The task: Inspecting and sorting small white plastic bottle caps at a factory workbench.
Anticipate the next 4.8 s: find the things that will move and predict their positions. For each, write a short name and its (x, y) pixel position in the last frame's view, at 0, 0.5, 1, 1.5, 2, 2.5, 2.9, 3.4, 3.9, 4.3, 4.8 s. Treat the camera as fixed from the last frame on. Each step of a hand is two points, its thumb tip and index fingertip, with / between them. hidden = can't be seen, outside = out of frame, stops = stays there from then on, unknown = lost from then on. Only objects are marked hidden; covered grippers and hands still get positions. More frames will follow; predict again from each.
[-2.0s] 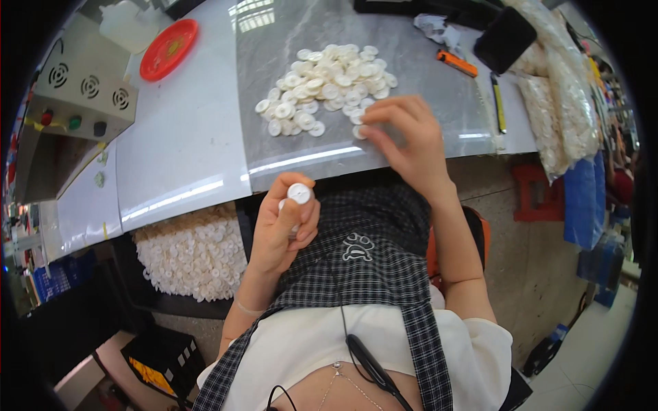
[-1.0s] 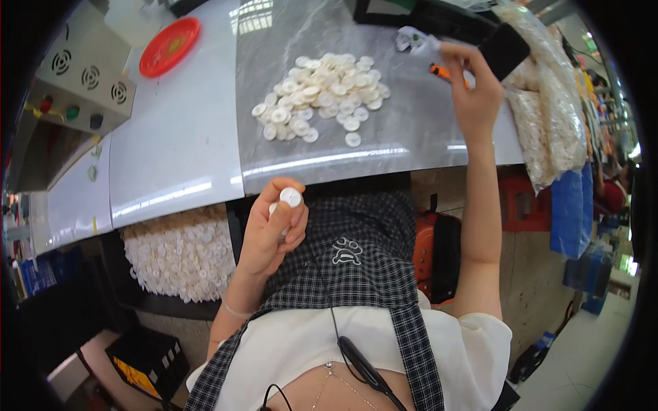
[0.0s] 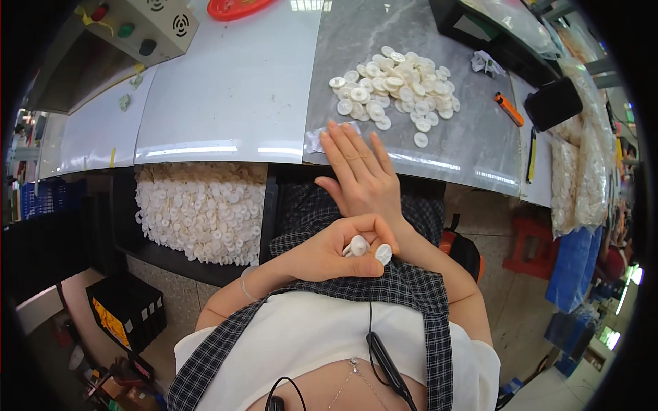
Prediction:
small white wiping tissue: (321, 139) (255, 91) (240, 106) (214, 102) (374, 164) (505, 136) (512, 135) stops
handful of white plastic caps: (368, 250) (357, 259) (351, 271) (337, 263) (339, 264) (358, 249) (355, 219) (356, 213) (350, 208) (339, 200) (338, 196)
white plastic cap: (421, 140) (421, 140) (421, 140) (421, 140) (421, 140) (421, 140) (422, 140) (404, 173) (377, 208) (363, 196) hidden
white plastic cap: (383, 122) (383, 122) (383, 122) (383, 122) (383, 122) (383, 122) (383, 122) (383, 122) (383, 122) (383, 122) (383, 169)
left hand: (383, 271)/(392, 252) (371, 288)/(380, 259) (361, 305)/(378, 280) (349, 299)/(364, 269) (348, 287)/(358, 262) (374, 260)/(376, 247) (371, 238)/(374, 208) (360, 223)/(376, 205) (378, 225)/(373, 193) (362, 213)/(363, 186) (353, 207)/(343, 189)
right hand: (320, 181)/(325, 137) (251, 144)/(264, 90) (256, 147)/(258, 96) (229, 136)/(226, 92) (362, 220)/(376, 163) (488, 156)/(508, 137) (429, 160)/(438, 139) (407, 186)/(408, 178) (389, 204)/(400, 178) (397, 151)/(395, 130) (387, 181)/(391, 169)

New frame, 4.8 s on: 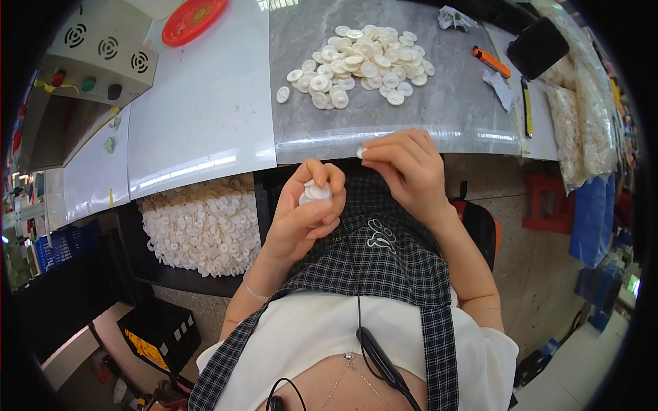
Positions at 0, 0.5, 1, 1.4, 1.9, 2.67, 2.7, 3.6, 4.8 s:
handful of white plastic caps: (315, 193) (306, 194) (303, 193) (312, 194) (301, 188) (314, 200) (316, 202) (307, 204) (307, 189)
white plastic cap: (362, 153) (335, 185) (329, 182) hidden hidden hidden hidden hidden hidden
white plastic cap: hidden hidden (351, 123) (349, 142) (329, 174) hidden hidden hidden hidden
white plastic cap: hidden hidden (336, 99) (336, 99) (336, 99) (337, 171) (336, 173) hidden hidden
left hand: (331, 202)/(320, 184) (350, 202)/(337, 171) (341, 199)/(331, 169) (337, 206)/(321, 179) (343, 191)/(329, 160) (309, 172)/(327, 162) (310, 171)/(334, 164) (304, 176)/(331, 156) (337, 195)/(327, 170)
right hand: (369, 165)/(370, 152) (359, 144)/(359, 129) (356, 130)/(357, 120) (357, 133)/(362, 112) (352, 134)/(354, 111) (341, 184)/(339, 151) (339, 189)/(337, 145) (353, 152)/(347, 139) (328, 130)/(312, 116)

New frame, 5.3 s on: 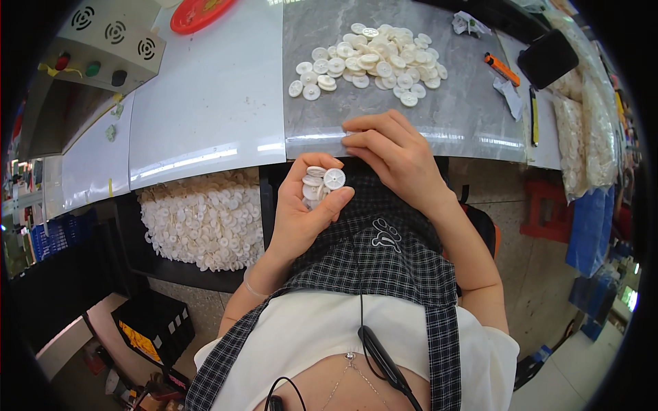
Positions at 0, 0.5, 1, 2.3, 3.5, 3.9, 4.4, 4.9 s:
handful of white plastic caps: (317, 186) (325, 188) (327, 204) (339, 205) (321, 209) (206, 209) hidden hidden
white plastic cap: (334, 133) (363, 172) (344, 185) hidden hidden hidden hidden hidden
white plastic cap: hidden hidden hidden hidden hidden hidden (410, 120) (392, 160)
left hand: (350, 192)/(338, 167) (342, 191)/(346, 170) (331, 194)/(356, 178) (323, 168)/(364, 151) (304, 183)/(342, 182) (199, 202)/(210, 187) (306, 199)/(315, 178) (380, 158)/(388, 120)
right hand: (356, 154)/(353, 139) (359, 202)/(368, 121) (333, 138)/(326, 106) (345, 171)/(343, 139) (396, 123)/(398, 116) (403, 123)/(403, 116) (418, 134)/(419, 121) (401, 179)/(420, 143)

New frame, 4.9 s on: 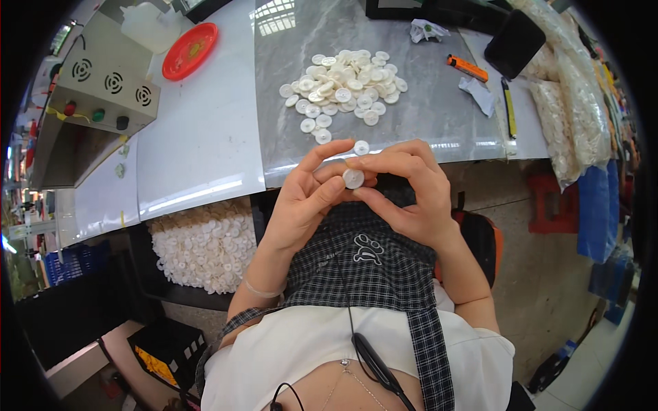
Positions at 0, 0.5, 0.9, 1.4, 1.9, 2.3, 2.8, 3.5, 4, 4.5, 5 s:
white plastic cap: (353, 178) (328, 179) (347, 200) (343, 200) hidden hidden hidden hidden hidden hidden hidden
white plastic cap: (361, 148) (356, 171) (351, 188) (340, 185) hidden hidden hidden hidden hidden hidden hidden
white plastic cap: (371, 118) (371, 118) (371, 118) (369, 138) (350, 188) (342, 192) hidden hidden hidden hidden hidden
white plastic cap: (378, 108) (378, 108) (378, 108) (378, 108) (380, 108) (378, 136) (363, 197) (349, 190) hidden hidden hidden
white plastic cap: hidden hidden hidden hidden hidden (382, 106) (382, 106) (382, 135) (375, 164) (351, 184) (358, 191)
white plastic cap: hidden hidden hidden (364, 115) (364, 115) (364, 115) (364, 115) (364, 115) (364, 115) (371, 145) (378, 174)
left hand: (340, 178)/(350, 142) (312, 179)/(331, 149) (333, 177)/(370, 183) (319, 170)/(361, 183) (328, 182)/(366, 186) (337, 182)/(358, 175) (347, 183)/(378, 197) (330, 177)/(367, 197) (342, 172)/(353, 209) (326, 170)/(370, 192) (346, 174)/(383, 180)
right hand: (366, 194)/(370, 158) (374, 175)/(370, 164) (369, 162)/(367, 138) (368, 155)/(372, 128) (377, 142)/(376, 114) (377, 149)/(377, 135) (374, 181)/(373, 154) (379, 142)/(379, 130) (378, 155)/(382, 135) (375, 164)/(368, 142) (383, 171)/(387, 142)

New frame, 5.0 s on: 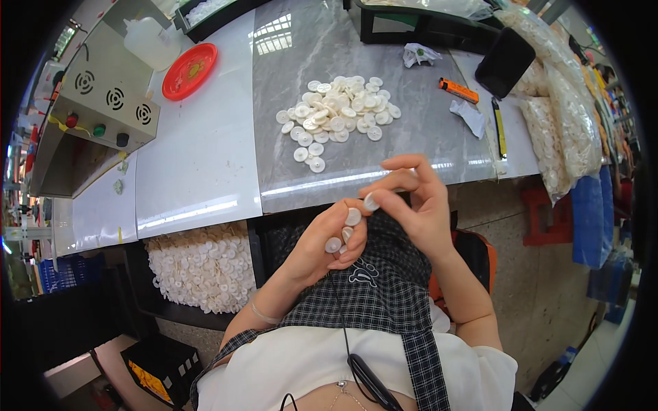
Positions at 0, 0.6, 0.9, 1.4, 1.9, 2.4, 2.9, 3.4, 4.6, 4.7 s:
white plastic cap: (371, 201) (345, 204) hidden hidden hidden hidden hidden hidden hidden hidden
white plastic cap: (374, 133) (370, 167) (367, 188) (345, 207) (344, 201) hidden hidden hidden hidden hidden
white plastic cap: hidden hidden hidden hidden (362, 157) (359, 215) (341, 216) hidden hidden hidden
white plastic cap: hidden hidden hidden hidden hidden (358, 166) (355, 168) (338, 214) hidden hidden
white plastic cap: hidden hidden hidden hidden hidden hidden hidden hidden (392, 193) (384, 204)
left hand: (340, 200)/(377, 206) (325, 194)/(363, 217) (333, 199)/(361, 210) (323, 197)/(365, 215) (324, 193)/(363, 205) (345, 212)/(370, 214) (322, 219)/(357, 217) (321, 220)/(353, 212) (357, 241)/(346, 213) (357, 243)/(350, 219)
right hand: (376, 197)/(381, 168) (369, 174)/(369, 163) (371, 201)/(375, 166) (365, 208)/(366, 155) (378, 164)/(370, 140) (358, 234)/(359, 191) (359, 179)/(361, 165) (375, 174)/(382, 164) (392, 197)/(392, 185) (385, 202)/(382, 196)

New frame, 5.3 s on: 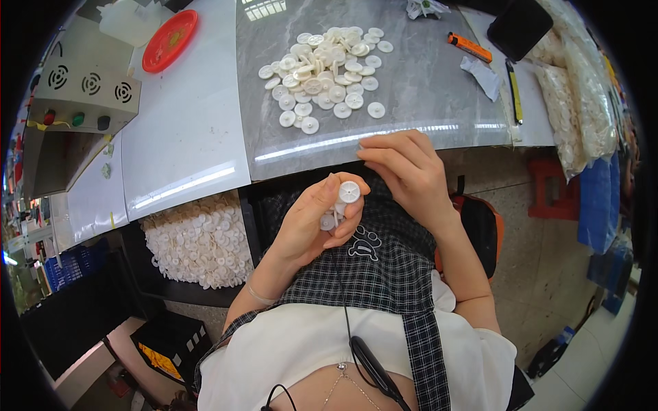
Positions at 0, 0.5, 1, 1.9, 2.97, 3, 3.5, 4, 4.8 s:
white plastic cap: (361, 165) (361, 200) (351, 189) hidden hidden hidden hidden hidden hidden
white plastic cap: (376, 109) (376, 109) (364, 136) (342, 182) hidden hidden hidden hidden hidden
white plastic cap: hidden hidden hidden hidden (334, 130) (341, 136) (343, 185) (333, 179) hidden
left hand: (328, 174)/(367, 189) (340, 182)/(373, 198) (327, 173)/(368, 190) (315, 166)/(359, 186) (306, 172)/(349, 188) (310, 173)/(350, 187) (313, 170)/(360, 189) (305, 165)/(353, 188) (300, 170)/(350, 187)
right hand: (373, 165)/(368, 151) (367, 181)/(367, 155) (380, 166)/(377, 145) (356, 161)/(347, 140) (353, 167)/(344, 146) (359, 169)/(352, 149) (351, 172)/(346, 148) (369, 162)/(364, 153) (328, 144)/(312, 129)

